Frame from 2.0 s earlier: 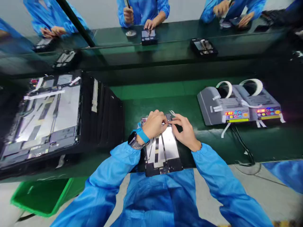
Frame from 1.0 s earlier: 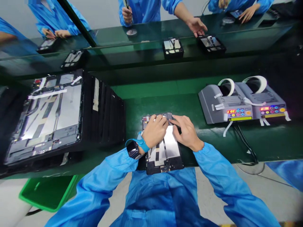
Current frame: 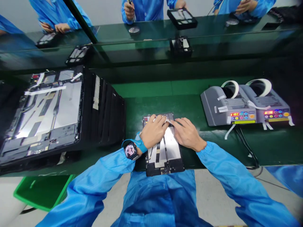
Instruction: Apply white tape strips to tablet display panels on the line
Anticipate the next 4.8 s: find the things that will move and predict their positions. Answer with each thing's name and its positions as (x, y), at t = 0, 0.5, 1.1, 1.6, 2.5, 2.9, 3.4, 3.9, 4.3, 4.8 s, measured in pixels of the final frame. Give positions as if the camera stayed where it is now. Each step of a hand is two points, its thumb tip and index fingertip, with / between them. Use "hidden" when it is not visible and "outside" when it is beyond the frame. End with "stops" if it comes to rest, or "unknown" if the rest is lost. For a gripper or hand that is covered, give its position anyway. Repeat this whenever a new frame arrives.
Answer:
short white tape strip: (182, 108) (189, 103) (175, 121) (187, 112) (179, 118) (174, 124) (174, 124) (174, 122) (171, 123) (170, 123)
short white tape strip: hidden (189, 107) hidden hidden (185, 136) (184, 137) (184, 134) (182, 133) (182, 129) (180, 128)
left hand: (166, 128)/(168, 124) (165, 129)/(170, 122) (176, 123)/(171, 125) (174, 124)/(171, 126) (167, 124)/(166, 129) (173, 125)/(168, 130) (173, 127)/(170, 131) (170, 126)/(170, 129) (164, 126)/(167, 124) (163, 132)/(171, 126)
right hand: (177, 130)/(168, 122) (181, 121)/(187, 109) (176, 127)/(176, 127) (177, 126)/(184, 117) (179, 125)/(179, 125) (176, 126)/(175, 127) (176, 121)/(179, 126) (176, 120)/(178, 125) (171, 121)/(176, 124) (170, 123)/(174, 125)

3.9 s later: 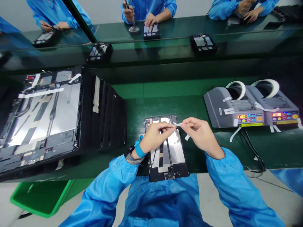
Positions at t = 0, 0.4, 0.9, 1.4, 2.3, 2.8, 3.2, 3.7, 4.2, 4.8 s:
short white tape strip: (187, 137) (186, 131) (184, 130) (184, 130) (183, 131) (185, 129) (185, 123) hidden hidden (143, 111)
left hand: (174, 129)/(174, 131) (167, 128)/(171, 127) (167, 135)/(175, 128) (167, 134)/(174, 129) (166, 134)/(172, 129) (166, 134)/(174, 126) (170, 132)/(176, 125) (160, 129)/(159, 134) (155, 130)/(155, 131) (149, 132)/(150, 131)
right hand: (181, 123)/(183, 128) (175, 123)/(180, 127) (174, 125)/(178, 127) (175, 124)/(178, 126) (177, 124)/(178, 126) (172, 122)/(183, 123) (184, 119)/(187, 117) (165, 128)/(166, 121) (159, 133)/(164, 137) (153, 128)/(144, 114)

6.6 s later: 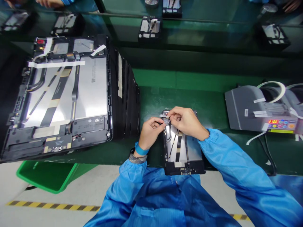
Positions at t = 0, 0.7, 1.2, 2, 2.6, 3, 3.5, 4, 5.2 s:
short white tape strip: (163, 116) (162, 115) (160, 112) (162, 113) (167, 108) (169, 106) (169, 115) stops
left hand: (167, 125)/(164, 123) (168, 125)/(164, 123) (169, 124)/(164, 124) (168, 124)/(163, 125) (165, 124)/(169, 123) (163, 131)/(169, 123) (157, 129)/(170, 124) stops
right hand: (173, 119)/(167, 119) (172, 121)/(166, 117) (171, 118)/(164, 115) (171, 119)/(166, 116) (173, 121)/(170, 112) (173, 118)/(172, 109) (180, 132)/(171, 123) (180, 129)/(169, 123) (186, 127)/(171, 126)

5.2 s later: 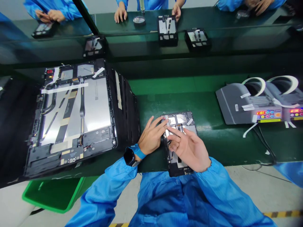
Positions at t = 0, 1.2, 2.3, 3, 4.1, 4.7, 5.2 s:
long white tape strip: (249, 129) (249, 129) (246, 127) (253, 130) (180, 146) (175, 131) (175, 129)
left hand: (160, 133)/(169, 128) (157, 132)/(170, 125) (162, 132)/(173, 122) (175, 132)/(180, 126) (170, 143)/(169, 147) (170, 133)/(165, 135) (171, 129)/(165, 132)
right hand: (183, 128)/(169, 129) (170, 128)/(167, 128) (251, 131)/(246, 136) (259, 140)/(247, 140) (190, 146)/(196, 153) (182, 130)/(189, 133) (183, 127)/(189, 132)

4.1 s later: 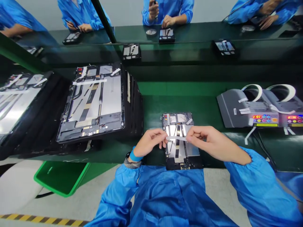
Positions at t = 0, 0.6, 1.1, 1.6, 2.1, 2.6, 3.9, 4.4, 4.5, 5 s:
long white tape strip: (177, 138) (175, 128) (176, 125) (184, 124) (177, 128) stops
left hand: (168, 134)/(168, 140) (170, 129)/(165, 131) (171, 125)/(165, 128) (177, 124)/(172, 129) (169, 128)/(168, 129) (163, 129)/(164, 131) (167, 128)/(166, 130) (165, 128)/(164, 130) stops
right hand: (184, 137)/(190, 145) (181, 127)/(187, 131) (181, 124)/(187, 130) (186, 119)/(196, 126) (182, 125)/(191, 130) (180, 125)/(186, 130) stops

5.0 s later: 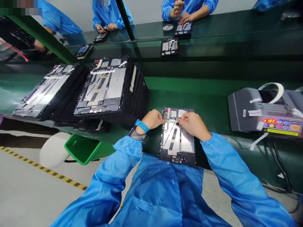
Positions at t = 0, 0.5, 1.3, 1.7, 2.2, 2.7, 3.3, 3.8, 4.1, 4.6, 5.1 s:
left hand: (166, 121)/(160, 123) (165, 123)/(161, 123) (174, 133)/(175, 124) (171, 136)/(168, 123) (178, 140)/(179, 126) (177, 140)/(179, 126) (178, 140)/(179, 126) (179, 141)/(181, 127) (178, 139)/(175, 123) (178, 139)/(175, 123) (179, 133)/(181, 120)
right hand: (178, 120)/(182, 125) (178, 120)/(182, 126) (183, 124)/(182, 127) stops

